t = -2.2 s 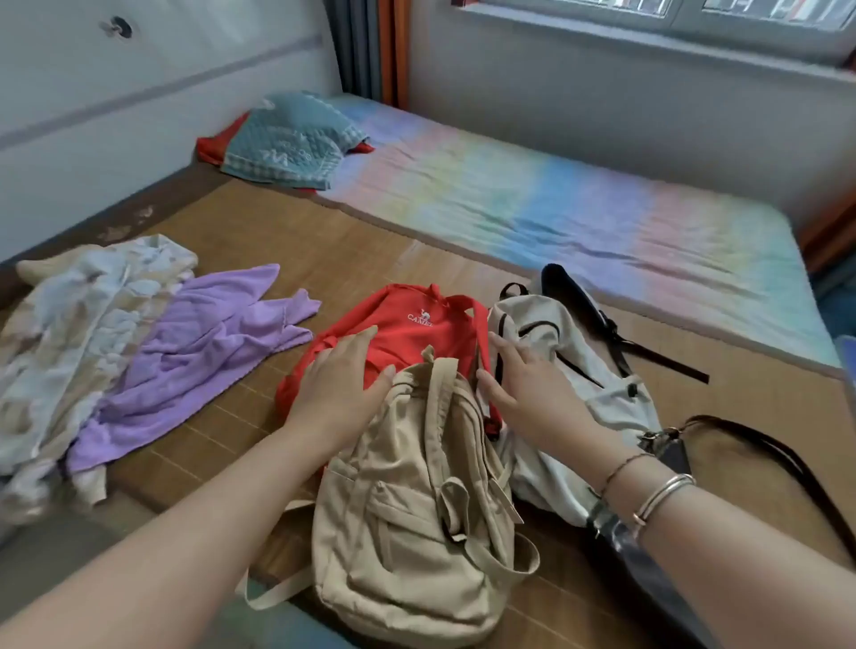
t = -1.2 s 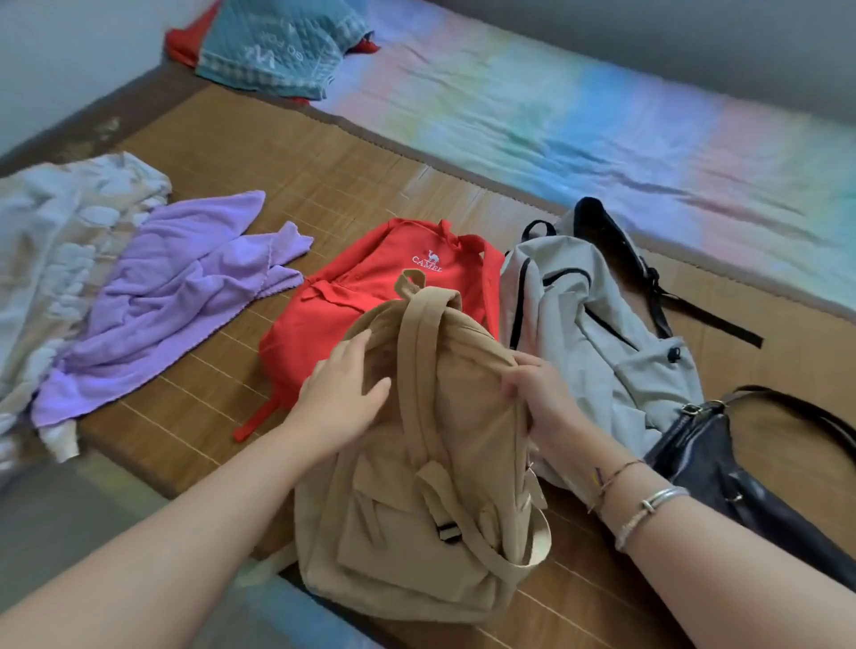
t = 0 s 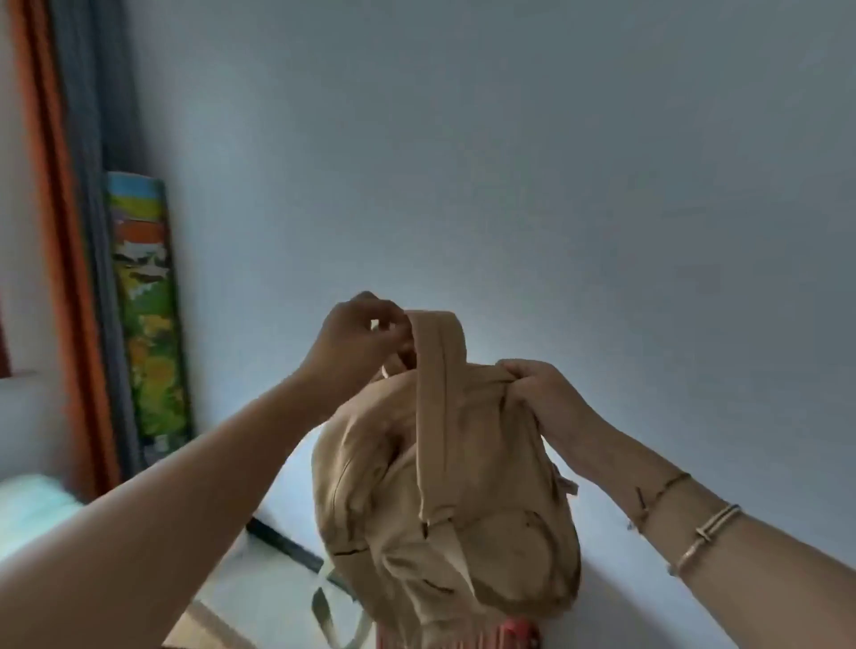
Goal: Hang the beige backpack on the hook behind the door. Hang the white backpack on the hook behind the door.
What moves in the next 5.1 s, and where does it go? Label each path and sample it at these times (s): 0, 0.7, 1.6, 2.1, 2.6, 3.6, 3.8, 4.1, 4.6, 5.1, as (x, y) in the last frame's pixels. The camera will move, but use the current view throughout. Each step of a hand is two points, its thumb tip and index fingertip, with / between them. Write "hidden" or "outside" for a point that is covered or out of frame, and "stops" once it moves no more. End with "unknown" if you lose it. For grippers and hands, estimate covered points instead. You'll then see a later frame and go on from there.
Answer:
beige backpack: (448, 508) outside outside outside hidden outside outside outside hidden hidden
left hand: (412, 325)/(417, 333) outside outside unknown
right hand: (506, 412)/(497, 406) outside unknown

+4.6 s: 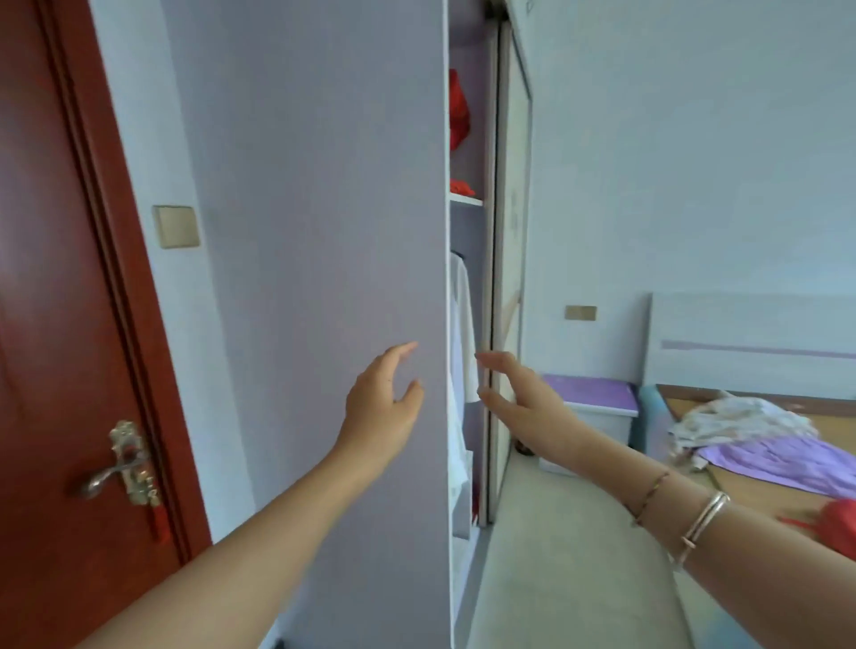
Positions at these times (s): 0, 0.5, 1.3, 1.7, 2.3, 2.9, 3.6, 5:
left hand: (413, 379)/(415, 341) (780, 449)/(780, 423) outside outside outside outside outside unknown
right hand: (482, 386)/(477, 353) outside outside outside outside outside outside unknown

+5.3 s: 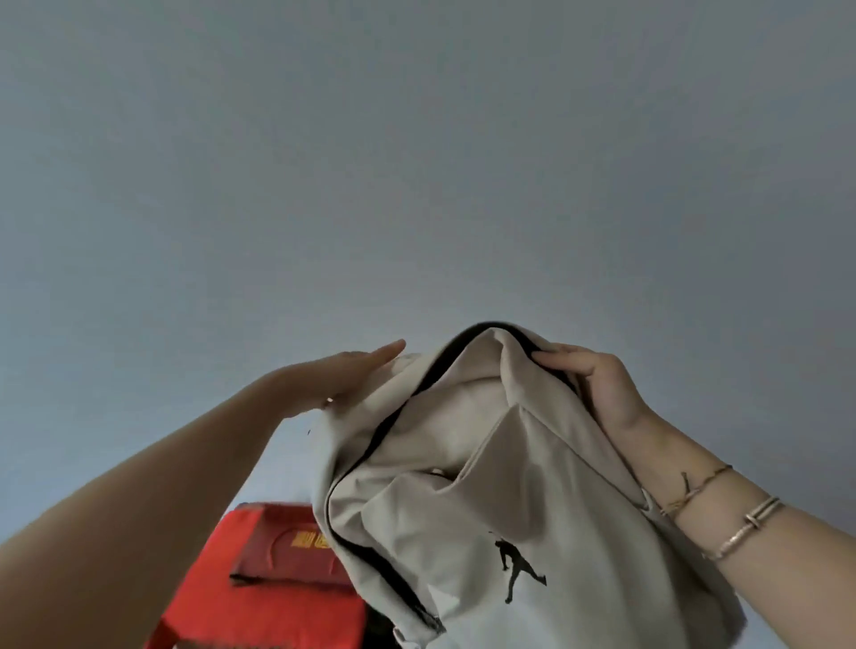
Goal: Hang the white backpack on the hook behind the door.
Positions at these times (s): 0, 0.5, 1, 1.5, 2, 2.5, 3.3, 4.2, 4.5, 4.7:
white backpack: (515, 529) (817, 592) outside outside outside outside outside outside outside outside
left hand: (423, 343)/(421, 382) outside outside unknown
right hand: (545, 360)/(517, 362) outside outside unknown

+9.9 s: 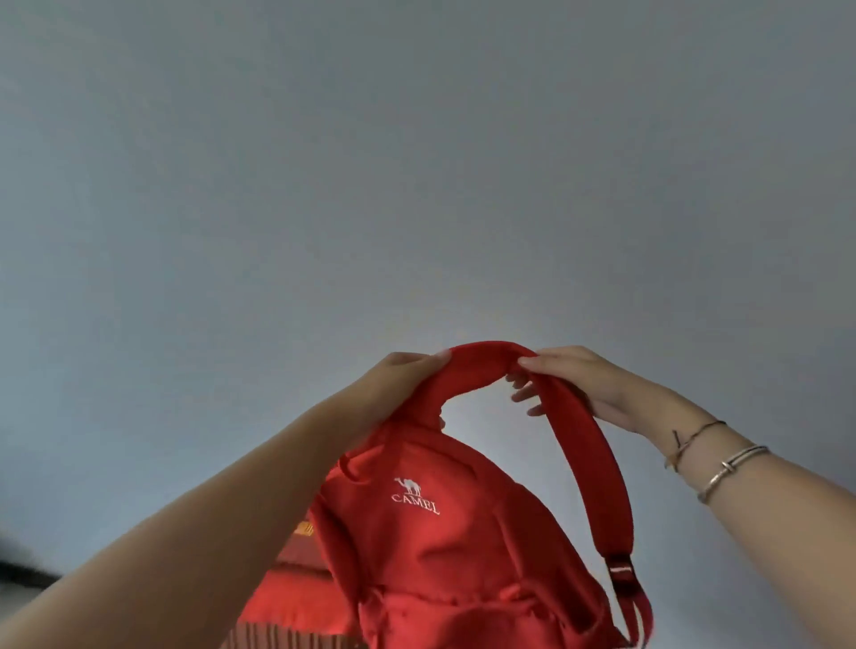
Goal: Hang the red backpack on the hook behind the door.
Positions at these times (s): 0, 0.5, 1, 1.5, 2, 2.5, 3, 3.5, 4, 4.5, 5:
red backpack: (455, 575) (649, 436) outside hidden hidden hidden hidden outside stops
left hand: (454, 352)/(459, 381) (751, 289)/(743, 313) outside unknown
right hand: (519, 366)/(507, 382) (848, 328)/(838, 352) outside unknown

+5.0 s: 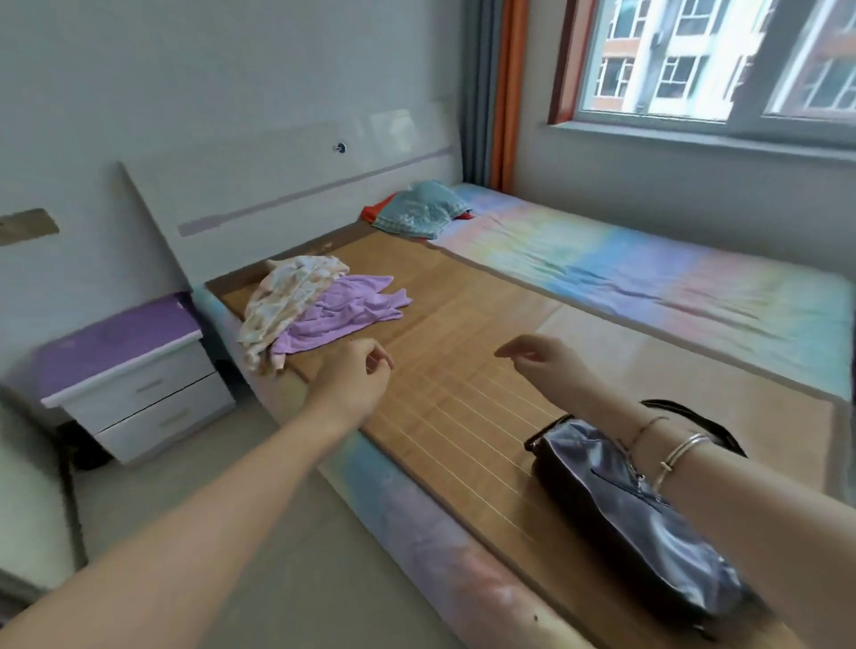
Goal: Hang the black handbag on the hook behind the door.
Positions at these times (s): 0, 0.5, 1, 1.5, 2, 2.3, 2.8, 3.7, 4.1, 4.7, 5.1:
black leather handbag: (635, 522) (635, 522) (635, 522) (642, 515) (680, 482) (661, 447) (750, 552) hidden hidden hidden hidden
left hand: (381, 360)/(393, 369) (567, 375)/(571, 383) (648, 443)/(651, 448) (644, 461)/(649, 465) (690, 430)/(703, 406) (723, 422)/(746, 418) outside unknown
right hand: (517, 358)/(494, 353) (682, 420)/(664, 413) (767, 505)/(783, 501) (756, 502)/(756, 506) (747, 428)/(739, 434) (766, 406)/(744, 409) outside unknown

